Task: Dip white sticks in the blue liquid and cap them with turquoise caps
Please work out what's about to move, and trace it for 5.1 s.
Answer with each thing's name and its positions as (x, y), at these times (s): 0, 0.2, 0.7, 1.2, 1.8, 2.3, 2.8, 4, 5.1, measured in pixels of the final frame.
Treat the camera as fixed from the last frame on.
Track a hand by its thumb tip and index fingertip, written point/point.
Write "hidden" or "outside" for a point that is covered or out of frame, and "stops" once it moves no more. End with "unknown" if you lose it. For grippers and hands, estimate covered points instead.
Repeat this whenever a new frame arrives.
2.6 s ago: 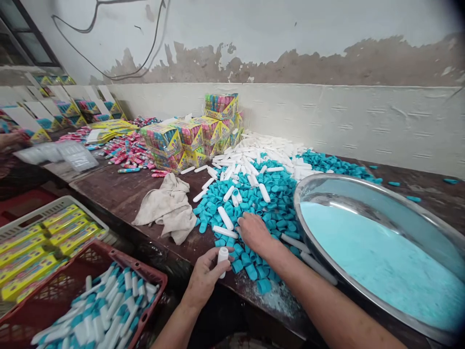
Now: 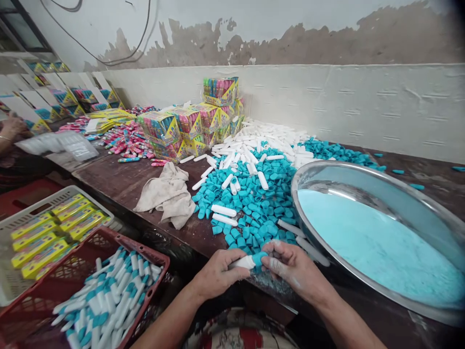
white plastic stick: (243, 264) (246, 272) (255, 284) (223, 265) (238, 284) (241, 288) hidden hidden hidden
turquoise cap: (259, 259) (261, 268) (265, 283) (234, 258) (252, 281) (253, 285) hidden hidden hidden
white plastic stick: (224, 210) (224, 210) (224, 210) (224, 210) (224, 210) (224, 210) (224, 210) (316, 248) (334, 238)
left hand: (250, 273)/(249, 276) (254, 281)/(249, 287) (261, 293)/(252, 283) (237, 271)/(231, 266) (249, 298)/(240, 289) (259, 300)/(251, 291) (128, 284)/(128, 276) (303, 255)/(297, 235) (319, 223)/(308, 232)
right hand: (261, 260)/(265, 261) (261, 270)/(264, 270) (266, 286)/(271, 288) (270, 266)/(264, 264) (265, 287)/(253, 276) (259, 289)/(247, 286) (265, 276)/(259, 259) (357, 269)/(334, 257) (351, 241)/(344, 243)

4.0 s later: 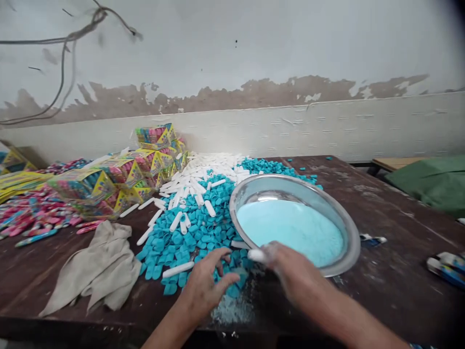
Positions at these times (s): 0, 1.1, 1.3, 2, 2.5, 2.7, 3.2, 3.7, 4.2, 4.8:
white plastic stick: (258, 256) (275, 238) (275, 237) (276, 235) (277, 234) (280, 232) (245, 222) (160, 308) (158, 311) (181, 316)
left hand: (236, 272)/(233, 253) (248, 234)/(245, 245) (248, 234)/(245, 245) (247, 234)/(245, 245) (272, 240)/(269, 233) (281, 239)/(278, 236) (249, 230)/(251, 224) (156, 312)/(160, 305) (146, 322)/(151, 313) (166, 339)/(171, 335)
right hand: (271, 264)/(259, 261) (279, 237)/(277, 240) (275, 238)/(275, 245) (270, 241)/(267, 247) (282, 241)/(279, 240) (290, 241)/(283, 239) (292, 241)/(286, 244) (218, 296)/(211, 305) (187, 289)/(187, 290) (174, 300)/(182, 296)

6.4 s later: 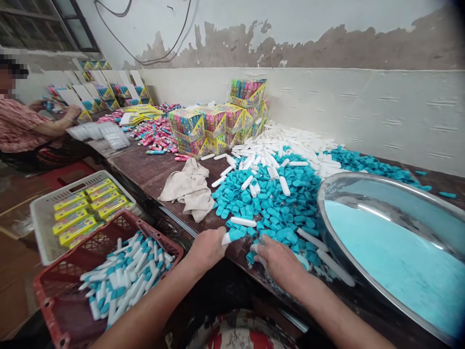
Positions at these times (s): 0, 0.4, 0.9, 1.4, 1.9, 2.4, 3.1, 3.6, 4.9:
white plastic stick: (225, 239) (225, 256) (241, 264) (149, 264) hidden hidden hidden hidden hidden
turquoise cap: (235, 235) (236, 254) (251, 263) (159, 255) hidden hidden hidden hidden hidden
white plastic stick: (243, 222) (243, 222) (243, 222) (243, 220) (245, 221) (375, 261) (351, 245) (339, 244) (398, 259)
left hand: (227, 240)/(224, 241) (225, 259)/(225, 258) (236, 266)/(237, 263) (156, 268)/(151, 267) (226, 238)/(225, 230) (346, 245)/(338, 249) (362, 247)/(350, 250) (361, 247)/(350, 251) (402, 269)/(398, 266)
right hand: (260, 253)/(255, 254) (258, 257)/(252, 248) (256, 267)/(252, 266) (249, 228)/(245, 229) (255, 225)/(252, 227) (412, 275)/(396, 272) (368, 259)/(357, 254) (358, 257)/(348, 253) (436, 282)/(415, 270)

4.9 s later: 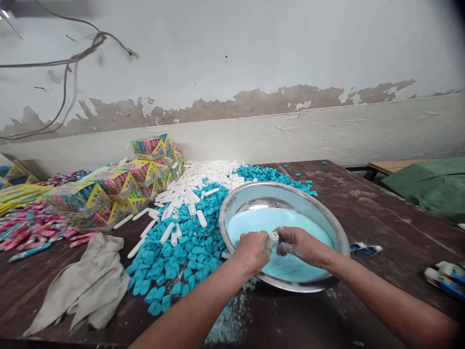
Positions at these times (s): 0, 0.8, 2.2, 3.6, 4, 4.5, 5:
white plastic stick: (272, 240) (187, 254) (167, 319) (159, 315) (131, 321) (128, 322) (133, 322)
turquoise cap: hidden hidden (192, 295) (175, 299) (144, 300) (142, 300) (145, 303)
left hand: (269, 249)/(269, 247) (196, 259)/(197, 252) (173, 331)/(173, 330) (163, 319)/(163, 315) (140, 313)/(137, 322) (140, 312)/(137, 321) (144, 311)/(141, 323)
right hand: (283, 247)/(274, 245) (260, 271)/(250, 262) (194, 293)/(196, 291) (185, 288)/(183, 291) (163, 298)/(167, 296) (183, 262)/(185, 264) (187, 278)/(180, 270)

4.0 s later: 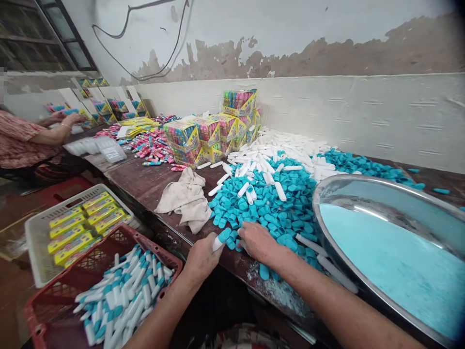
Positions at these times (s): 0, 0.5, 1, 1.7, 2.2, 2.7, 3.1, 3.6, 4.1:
white plastic stick: (217, 244) (215, 244) (220, 247) (246, 269) (250, 269) hidden hidden hidden hidden
turquoise cap: (225, 235) (224, 234) (227, 238) (259, 264) (259, 265) hidden hidden hidden hidden
white plastic stick: hidden hidden hidden hidden hidden hidden (251, 191) (268, 229) (410, 272)
left hand: (222, 243)/(218, 246) (222, 242)/(218, 246) (227, 244)/(222, 250) (245, 270)/(246, 268) (248, 272)/(247, 269) (160, 253)/(157, 244) (256, 200)/(253, 195) (260, 228)/(261, 226) (336, 246)/(321, 235)
right hand: (240, 243)/(242, 242) (260, 223)/(260, 226) (261, 238)/(255, 228) (266, 261)/(270, 260) (254, 265)/(262, 264) (279, 261)/(279, 261) (289, 270)/(288, 272) (299, 266)/(286, 245) (426, 290)/(404, 275)

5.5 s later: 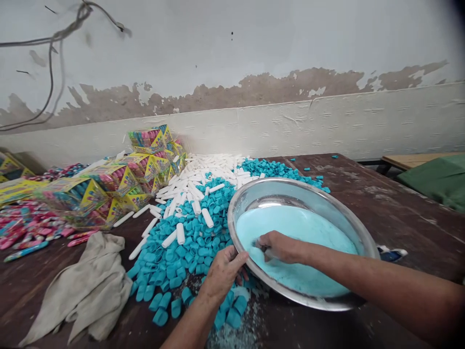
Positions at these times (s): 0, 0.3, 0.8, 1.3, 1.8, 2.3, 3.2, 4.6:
white plastic stick: (262, 246) (278, 252) (266, 248) (287, 245) (291, 246) (302, 250) (175, 336) (184, 345)
left hand: (250, 252)/(248, 260) (250, 252)/(248, 261) (245, 250)/(237, 248) (289, 249)/(286, 247) (291, 250)/(295, 245) (293, 267)/(292, 235) (181, 319)/(189, 317) (189, 343)/(195, 343)
right hand: (267, 258)/(266, 260) (286, 255)/(283, 259) (276, 254)/(270, 253) (297, 256)/(291, 252) (296, 257)/(287, 252) (305, 254)/(295, 256) (240, 318)/(234, 319) (202, 314)/(209, 307)

